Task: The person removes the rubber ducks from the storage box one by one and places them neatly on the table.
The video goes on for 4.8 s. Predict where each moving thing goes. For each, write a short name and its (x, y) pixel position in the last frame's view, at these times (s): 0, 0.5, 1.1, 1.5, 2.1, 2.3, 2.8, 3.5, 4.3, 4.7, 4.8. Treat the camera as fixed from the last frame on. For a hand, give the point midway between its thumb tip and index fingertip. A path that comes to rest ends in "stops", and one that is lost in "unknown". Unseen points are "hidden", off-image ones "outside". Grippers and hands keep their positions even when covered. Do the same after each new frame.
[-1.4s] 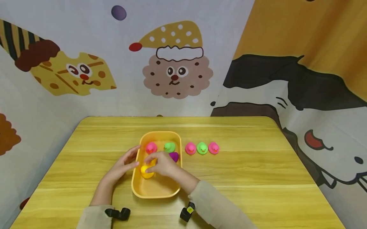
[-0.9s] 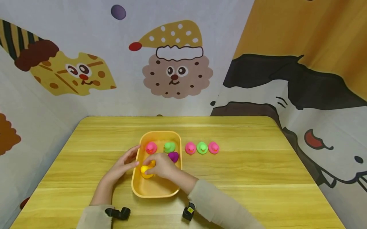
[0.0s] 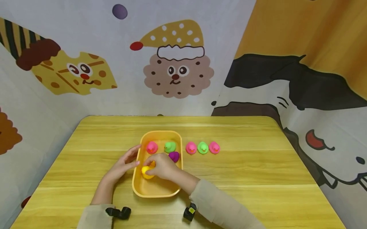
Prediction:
yellow rubber duck: (147, 172) (147, 172) (151, 169) (155, 166) (162, 163) (165, 161) (174, 158) (189, 153) (203, 149) (210, 147) (211, 146)
right hand: (145, 171) (146, 171) (152, 168) (156, 166) (163, 162) (166, 161) (177, 157) (193, 154) (207, 149) (212, 147) (214, 146)

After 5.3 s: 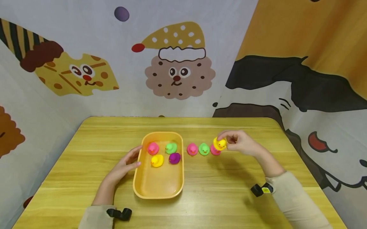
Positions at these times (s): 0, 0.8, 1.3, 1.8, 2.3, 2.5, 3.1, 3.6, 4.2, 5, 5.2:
yellow rubber duck: (220, 144) (229, 142) (230, 143) (229, 145) (228, 148) stops
right hand: (224, 145) (232, 142) (233, 143) (232, 145) (231, 147) (231, 149) (230, 150) (230, 150) (230, 147) (226, 139) (223, 139)

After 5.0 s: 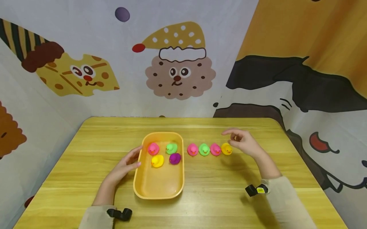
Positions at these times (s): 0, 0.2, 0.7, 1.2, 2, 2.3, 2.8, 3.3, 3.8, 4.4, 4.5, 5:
right hand: (227, 139) (224, 139) (207, 141) (187, 146) (162, 156) (157, 159) (154, 159) (153, 160) (154, 162) (153, 160) (153, 160) (155, 157)

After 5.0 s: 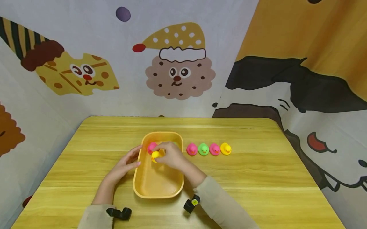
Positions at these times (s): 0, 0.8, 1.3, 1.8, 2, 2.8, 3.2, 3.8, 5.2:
yellow rubber duck: (157, 156) (163, 151) (171, 148) (183, 148) (189, 147) (206, 144) (216, 144) (229, 143) (239, 147)
right hand: (154, 156) (162, 151) (171, 149) (183, 147) (188, 147) (208, 145) (218, 144) (232, 144) (241, 146)

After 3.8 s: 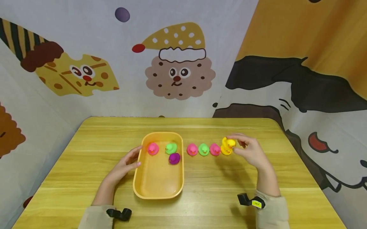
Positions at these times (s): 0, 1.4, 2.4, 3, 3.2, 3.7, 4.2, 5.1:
yellow rubber duck: (229, 144) (239, 147) (238, 149) stops
right hand: (232, 144) (241, 146) (241, 149) (241, 149) (240, 149) (241, 147) (241, 141) (221, 140)

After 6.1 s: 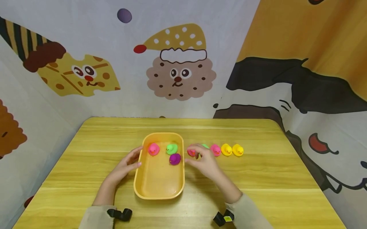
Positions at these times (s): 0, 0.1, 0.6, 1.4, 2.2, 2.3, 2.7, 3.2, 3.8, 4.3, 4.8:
purple rubber duck: (175, 159) (175, 159) (175, 159) (175, 158) (174, 160) (174, 160) (174, 158) (176, 154) (184, 152) (194, 149) (205, 146)
right hand: (185, 156) (182, 157) (175, 159) (171, 160) (172, 160) (172, 159) (173, 157) (175, 155) (184, 153) (197, 151) (208, 148)

